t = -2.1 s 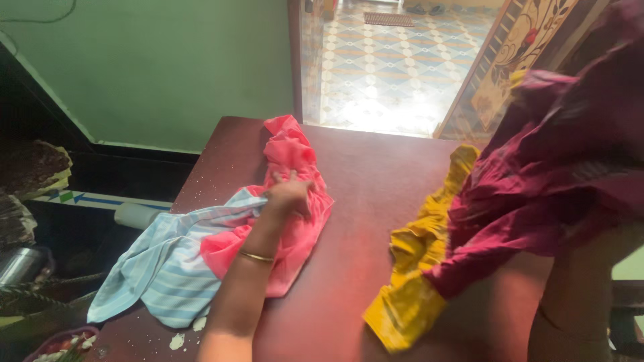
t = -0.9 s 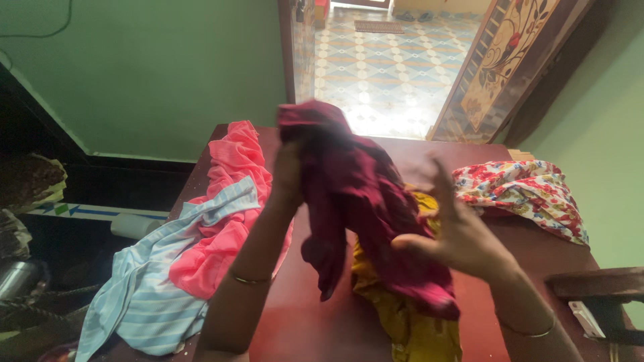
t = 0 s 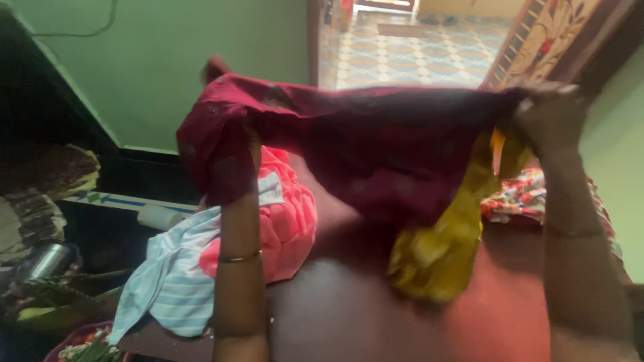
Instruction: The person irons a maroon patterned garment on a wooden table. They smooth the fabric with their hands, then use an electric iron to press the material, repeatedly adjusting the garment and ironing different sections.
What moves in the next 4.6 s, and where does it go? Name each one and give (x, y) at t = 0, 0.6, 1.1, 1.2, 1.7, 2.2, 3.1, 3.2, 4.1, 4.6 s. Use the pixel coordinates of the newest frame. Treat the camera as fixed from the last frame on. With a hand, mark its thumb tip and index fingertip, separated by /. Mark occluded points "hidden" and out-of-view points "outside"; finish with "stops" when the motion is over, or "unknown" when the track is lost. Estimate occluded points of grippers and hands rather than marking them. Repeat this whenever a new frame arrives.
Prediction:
maroon patterned dress with yellow trim: (377, 151) (388, 203) (395, 201) (397, 202) (390, 204) (441, 70) (396, 206) (414, 202) (423, 202) (430, 201)
left hand: (215, 98)/(227, 84) (337, 270)/(345, 255) (345, 254)/(393, 217) (347, 245)/(393, 224) (316, 228)/(314, 228) (339, 30)/(334, 11) (347, 278)/(357, 269) (362, 296)/(373, 286) (374, 312)/(393, 297) (378, 319)/(394, 308)
right hand: (528, 99)/(518, 88) (480, 155)/(470, 150) (399, 352)/(379, 328) (429, 338)/(407, 321) (461, 290)/(438, 275) (494, 139)/(492, 136) (460, 250)/(449, 235) (485, 241)/(477, 237) (400, 230)/(395, 204) (414, 259)/(411, 222)

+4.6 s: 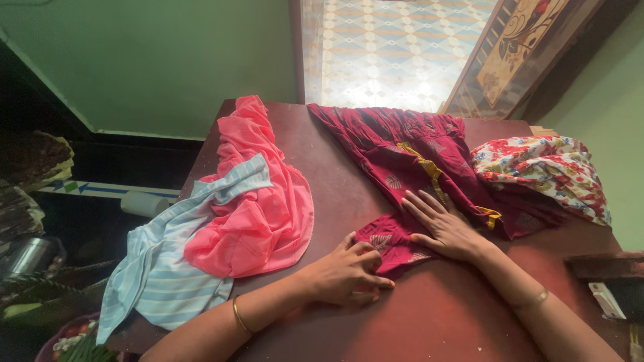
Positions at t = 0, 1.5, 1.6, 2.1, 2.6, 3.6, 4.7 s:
maroon patterned dress with yellow trim: (428, 176) (413, 175) stops
electric iron: hidden hidden (605, 284) (450, 223) (400, 235) (382, 241) (395, 228)
left hand: (375, 301)/(391, 289) (354, 329)/(378, 300) (363, 327)/(385, 301) (372, 340)/(387, 310) (367, 332)/(384, 314) (365, 335)/(374, 320) (360, 309)/(369, 292)
right hand: (410, 237)/(406, 198) (515, 277)/(520, 270) (522, 273)/(526, 268) (469, 213)/(466, 202) (393, 241)/(411, 224) (367, 243)/(382, 227) (376, 217)/(400, 212)

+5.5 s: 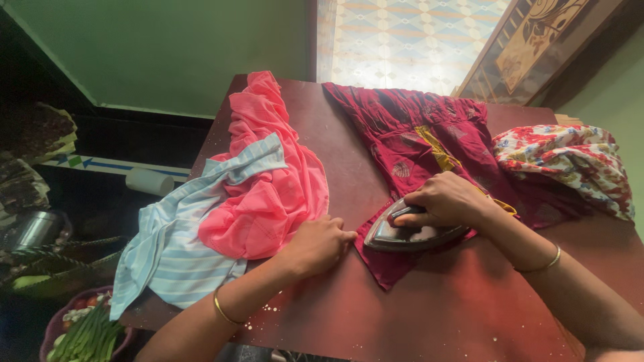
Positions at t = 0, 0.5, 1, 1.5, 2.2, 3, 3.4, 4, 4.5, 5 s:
maroon patterned dress with yellow trim: (438, 161) (441, 161) (442, 165) (453, 149) stops
electric iron: (413, 228) (407, 243) (427, 256) (469, 245) (437, 204) (408, 166) (415, 176) (419, 182) (406, 170) (432, 202)
left hand: (347, 243)/(355, 239) (340, 261)/(339, 259) (341, 257)/(335, 260) (344, 249)/(340, 245) (381, 299)/(397, 291) (380, 291)/(380, 292) (386, 298)/(396, 279) (397, 314)/(428, 272) (394, 315)/(424, 266) (395, 318)/(427, 275)
right hand: (399, 224)/(417, 211) (395, 248)/(413, 229) (423, 271)/(441, 250) (469, 213)/(468, 212) (431, 178)/(425, 151) (402, 135)/(399, 112) (405, 145)/(401, 123) (411, 151)/(410, 127) (400, 138)/(403, 120) (426, 171)/(429, 149)

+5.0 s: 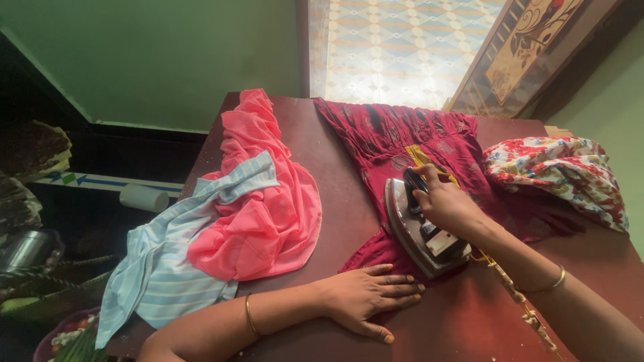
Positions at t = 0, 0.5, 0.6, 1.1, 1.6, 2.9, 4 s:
maroon patterned dress with yellow trim: (433, 171) (433, 171) (433, 171) (433, 171) (444, 182) (397, 191) (381, 188)
electric iron: (425, 223) (406, 190) (403, 185) (429, 222) (411, 201) (478, 282) (428, 201)
left hand: (389, 345)/(420, 299) (387, 346)/(421, 304) (387, 344)/(421, 301) (394, 329)/(418, 302) (395, 324)/(413, 319) (311, 281)/(311, 273) (386, 292)/(403, 285)
right hand: (417, 192)/(420, 170) (398, 156)/(402, 138) (394, 152)/(399, 131) (420, 191)/(423, 167) (398, 167)/(403, 147) (469, 259)/(465, 225) (420, 166)/(425, 149)

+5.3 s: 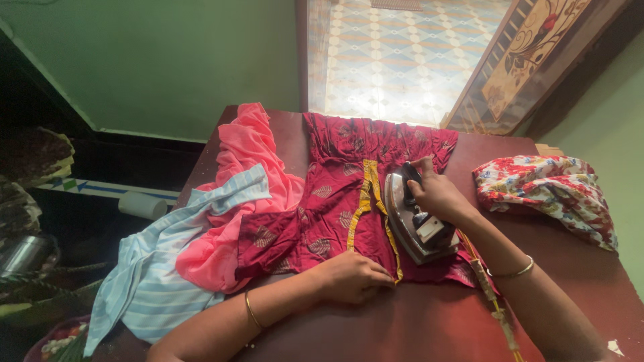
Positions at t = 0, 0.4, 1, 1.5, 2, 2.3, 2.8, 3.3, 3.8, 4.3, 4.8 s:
electric iron: (419, 214) (425, 223) (427, 226) (421, 227) (407, 198) (398, 188) (398, 191) (390, 178) (397, 189) (393, 185) (398, 178)
left hand: (373, 294)/(392, 286) (378, 223)/(381, 218) (369, 218)/(368, 215) (362, 231)/(371, 211) (380, 247)/(365, 211) (381, 248)/(367, 210) (381, 252)/(368, 213) (380, 253)/(369, 213) (381, 254)/(368, 215) (379, 253)/(367, 214) (373, 247)/(369, 212)
right hand: (411, 182)/(417, 165) (418, 190)/(423, 174) (418, 193)/(422, 175) (412, 198)/(413, 178) (394, 180)/(390, 156) (387, 176)/(378, 158) (381, 175)/(374, 161) (372, 154)/(376, 141) (382, 171)/(376, 156) (376, 163)/(374, 153) (379, 154)/(381, 144)

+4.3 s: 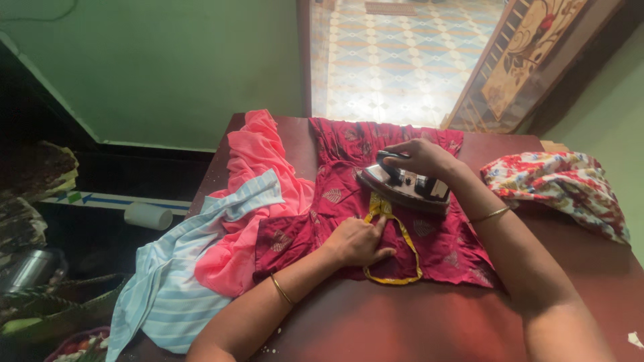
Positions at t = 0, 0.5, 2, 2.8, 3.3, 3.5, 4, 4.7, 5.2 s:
electric iron: (404, 184) (410, 177) (436, 225) (434, 203) (472, 258) (491, 279) (550, 307) (632, 249) outside
left hand: (394, 254)/(380, 214) (387, 247)/(382, 213) (393, 242)/(387, 203) (394, 248)/(384, 208) (391, 250)/(381, 208) (390, 252)/(381, 209) (386, 250)/(380, 211) (481, 256)/(484, 241) (514, 282)/(514, 270)
right hand: (387, 163)/(384, 152) (390, 154)/(391, 144) (428, 193)/(421, 172) (426, 167)/(423, 143) (458, 230)/(449, 198) (476, 250)/(467, 218) (535, 284)/(527, 239) outside outside

